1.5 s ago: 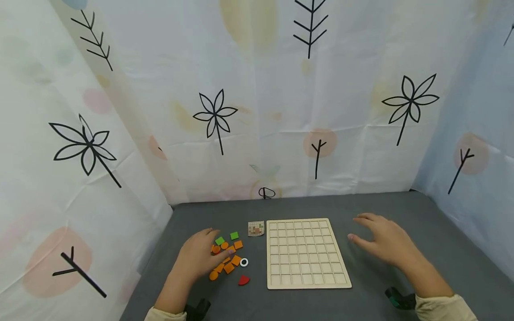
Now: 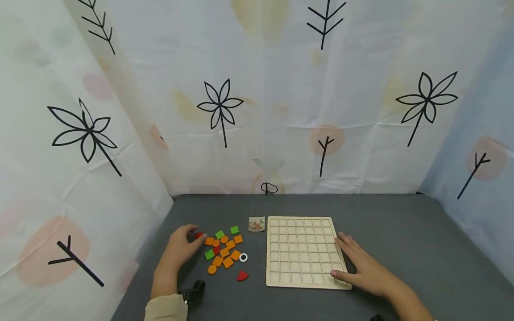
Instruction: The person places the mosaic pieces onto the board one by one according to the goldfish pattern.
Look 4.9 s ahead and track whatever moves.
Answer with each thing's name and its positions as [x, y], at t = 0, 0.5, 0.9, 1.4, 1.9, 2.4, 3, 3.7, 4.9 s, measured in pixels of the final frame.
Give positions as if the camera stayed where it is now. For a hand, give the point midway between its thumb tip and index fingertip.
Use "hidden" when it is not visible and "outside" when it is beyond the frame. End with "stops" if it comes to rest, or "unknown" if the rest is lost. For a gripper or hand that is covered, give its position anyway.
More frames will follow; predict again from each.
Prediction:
orange round mosaic piece: [216, 243] [216, 243] [216, 243] [217, 242] [217, 242] [217, 243] [217, 243] [218, 241] [247, 231]
left hand: [200, 234] [210, 238] [216, 242] [217, 243] [215, 242] [215, 243] [215, 245] [217, 245] [247, 236]

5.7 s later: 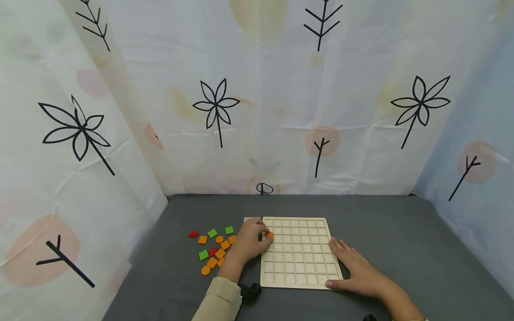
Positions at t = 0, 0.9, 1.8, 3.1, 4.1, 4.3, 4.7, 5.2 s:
left hand: [271, 238] [270, 238] [269, 239] [221, 235] [220, 241] stops

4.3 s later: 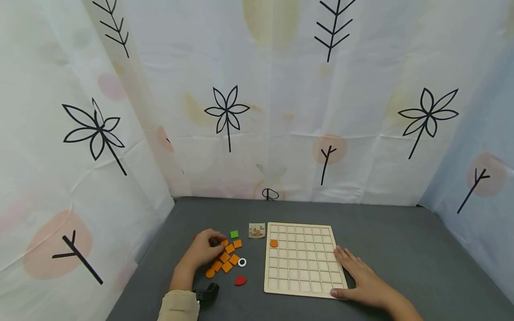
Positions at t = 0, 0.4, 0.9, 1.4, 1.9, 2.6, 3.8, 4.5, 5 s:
orange round mosaic piece: [225, 243] [225, 242] [225, 242] [230, 239] [260, 247] [273, 261] stops
left hand: [224, 245] [224, 245] [224, 245] [230, 241] [261, 250] [275, 263] [275, 265] [269, 261] [226, 260]

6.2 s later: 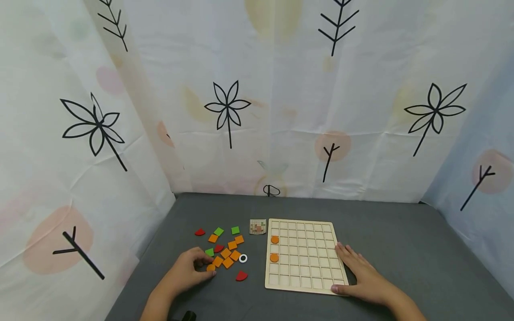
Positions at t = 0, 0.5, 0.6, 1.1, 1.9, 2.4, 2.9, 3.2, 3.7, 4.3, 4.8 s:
orange round mosaic piece: [211, 268] [211, 268] [211, 268] [211, 261] [279, 264] [284, 269] stops
left hand: [214, 271] [212, 272] [212, 272] [213, 263] [282, 267] [289, 272] [288, 273] [289, 273] [289, 270] [288, 270] [278, 260]

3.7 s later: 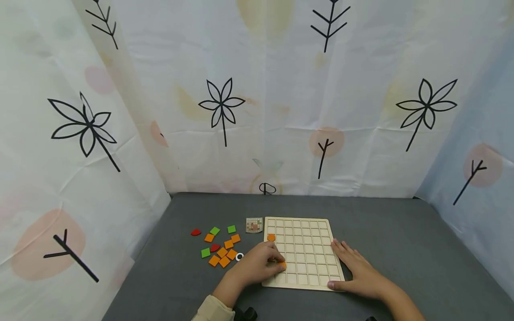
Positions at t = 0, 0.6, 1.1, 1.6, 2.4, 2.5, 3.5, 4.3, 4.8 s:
red quarter-circle mosaic piece: [196, 233] [196, 233] [196, 233] [196, 233] [196, 233] [196, 233] [196, 234] [209, 225] [270, 240]
left hand: [285, 267] [284, 268] [275, 258] [214, 232] [197, 235] [196, 236] [197, 236] [211, 228] [270, 243]

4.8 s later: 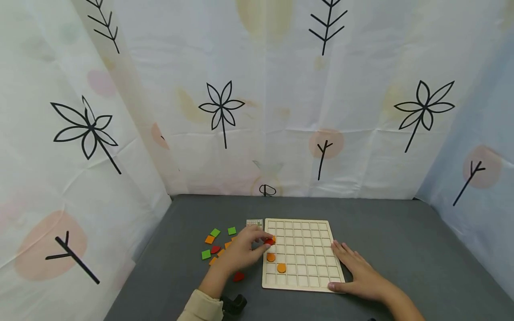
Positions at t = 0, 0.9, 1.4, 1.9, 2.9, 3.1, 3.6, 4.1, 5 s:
red quarter-circle mosaic piece: [270, 242] [292, 269] stops
left hand: [270, 245] [293, 272] [294, 271] [293, 271] [290, 265] [282, 258] [247, 255] [241, 261] [242, 260]

